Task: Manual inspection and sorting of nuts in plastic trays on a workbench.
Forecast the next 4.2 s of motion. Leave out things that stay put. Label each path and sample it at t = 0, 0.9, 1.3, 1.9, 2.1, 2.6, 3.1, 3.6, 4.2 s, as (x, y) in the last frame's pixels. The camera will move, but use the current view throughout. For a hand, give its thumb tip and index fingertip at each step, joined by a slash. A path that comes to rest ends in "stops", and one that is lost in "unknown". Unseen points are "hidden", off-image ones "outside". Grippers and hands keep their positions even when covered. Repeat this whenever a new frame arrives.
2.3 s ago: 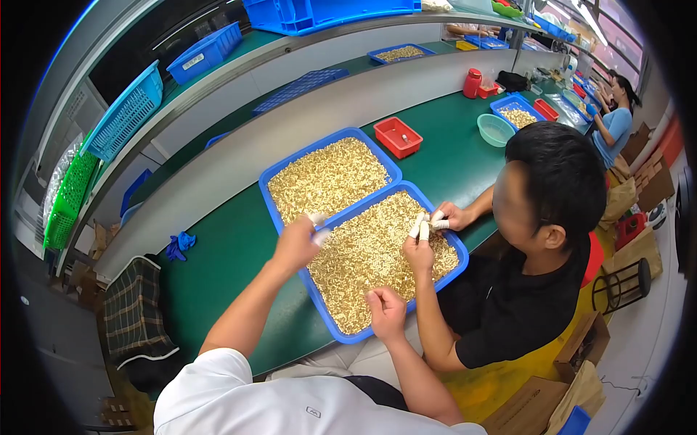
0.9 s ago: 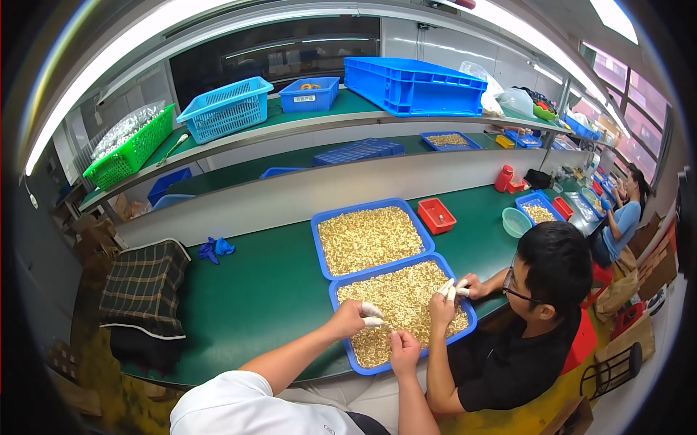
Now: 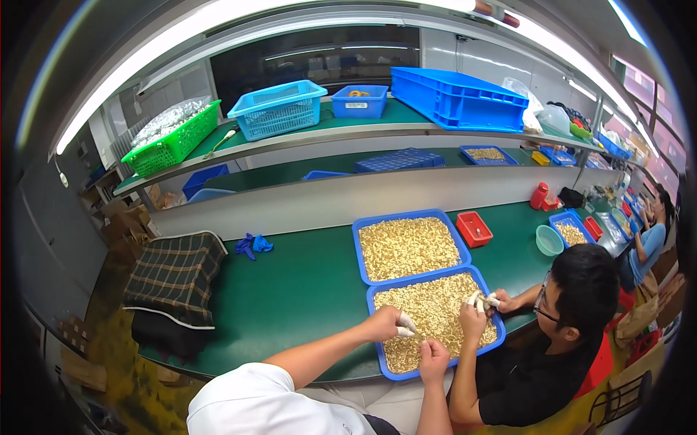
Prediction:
left hand: (411, 335)/(412, 329) (416, 326)/(420, 324) (418, 333)/(421, 331) (416, 337)/(419, 333) (417, 336)/(419, 332) (421, 326)/(422, 327) (408, 340)/(408, 334) (401, 351)/(408, 342) (407, 331)/(408, 328)

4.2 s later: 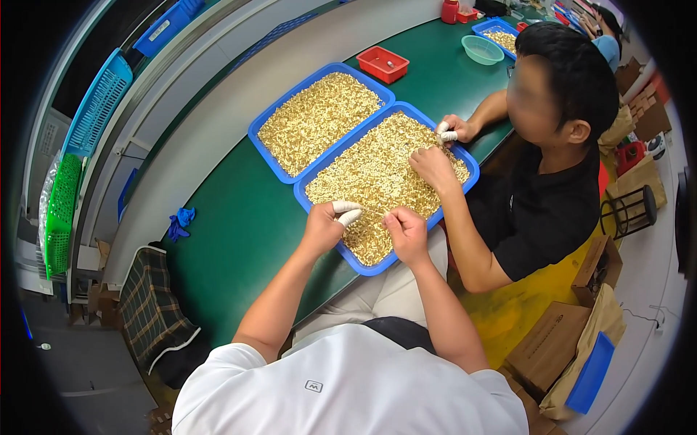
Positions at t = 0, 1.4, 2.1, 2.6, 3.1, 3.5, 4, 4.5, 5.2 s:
small brass nut: (363, 208) (366, 218) (373, 217) hidden hidden hidden hidden hidden hidden
left hand: (360, 213)/(360, 208) (363, 218)/(362, 212) (369, 217)/(367, 210) (319, 151)/(311, 136) (367, 215)/(368, 208) (315, 147)/(313, 132) (366, 213)/(368, 206) (361, 206)/(363, 201) (360, 211)/(363, 205)

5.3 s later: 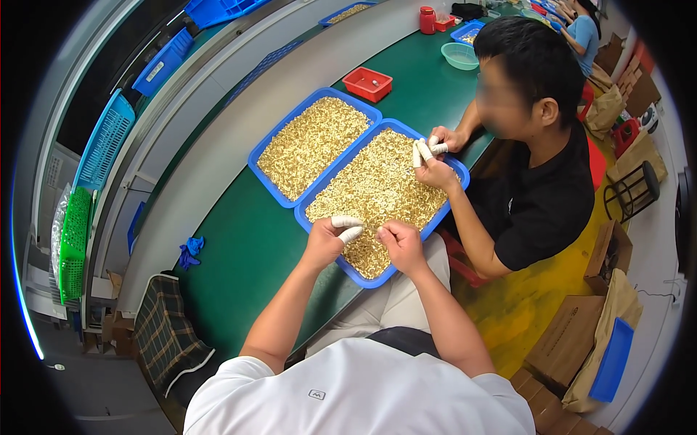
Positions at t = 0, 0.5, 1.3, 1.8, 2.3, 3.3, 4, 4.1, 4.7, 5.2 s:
left hand: (359, 228)/(361, 222) (356, 225)/(358, 219) (356, 228)/(356, 222) (363, 232)/(363, 229) (367, 247)/(367, 239) (357, 227)/(356, 227) (361, 226)/(359, 232) (360, 223)/(359, 231) (362, 227)/(359, 229) (360, 227)/(356, 235)

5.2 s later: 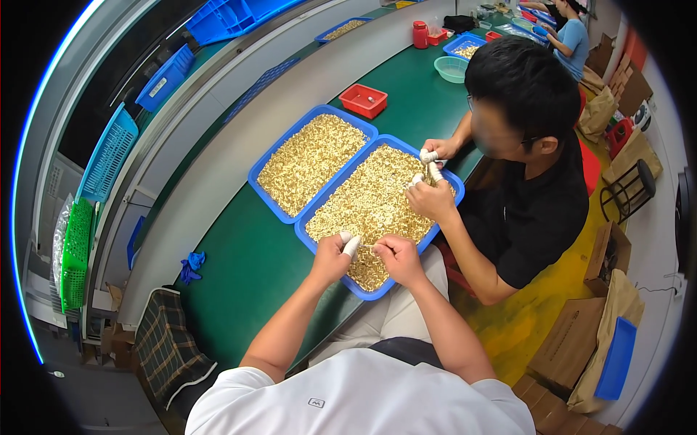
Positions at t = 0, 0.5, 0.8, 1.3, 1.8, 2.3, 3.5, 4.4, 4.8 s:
left hand: (359, 241)/(356, 249) (363, 244)/(360, 249) (369, 248)/(365, 246) (365, 247)/(360, 244) (368, 265)/(371, 252) (357, 240)/(354, 236) (360, 246)/(359, 243) (335, 207)/(330, 201) (368, 250)/(370, 236)

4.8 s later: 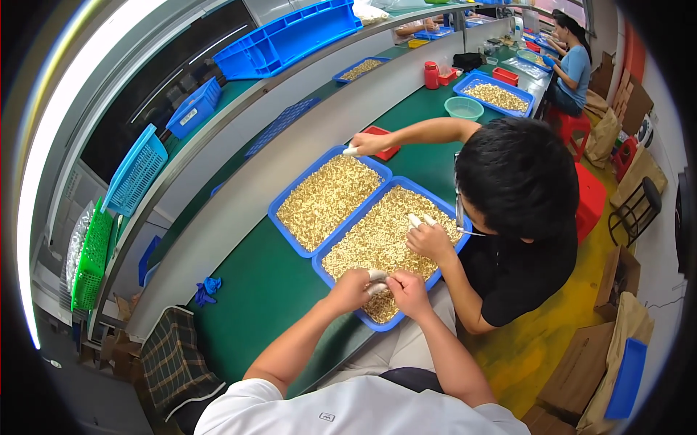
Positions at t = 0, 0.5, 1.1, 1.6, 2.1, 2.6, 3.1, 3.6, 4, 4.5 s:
left hand: (382, 284)/(384, 271) (327, 216)/(318, 203) (381, 280)/(381, 273) (374, 275)/(373, 269) (379, 283)/(381, 271) (372, 274)/(372, 268) (372, 277)/(372, 270) (375, 281)/(376, 271) (384, 291)/(387, 274) (371, 273)/(370, 268)

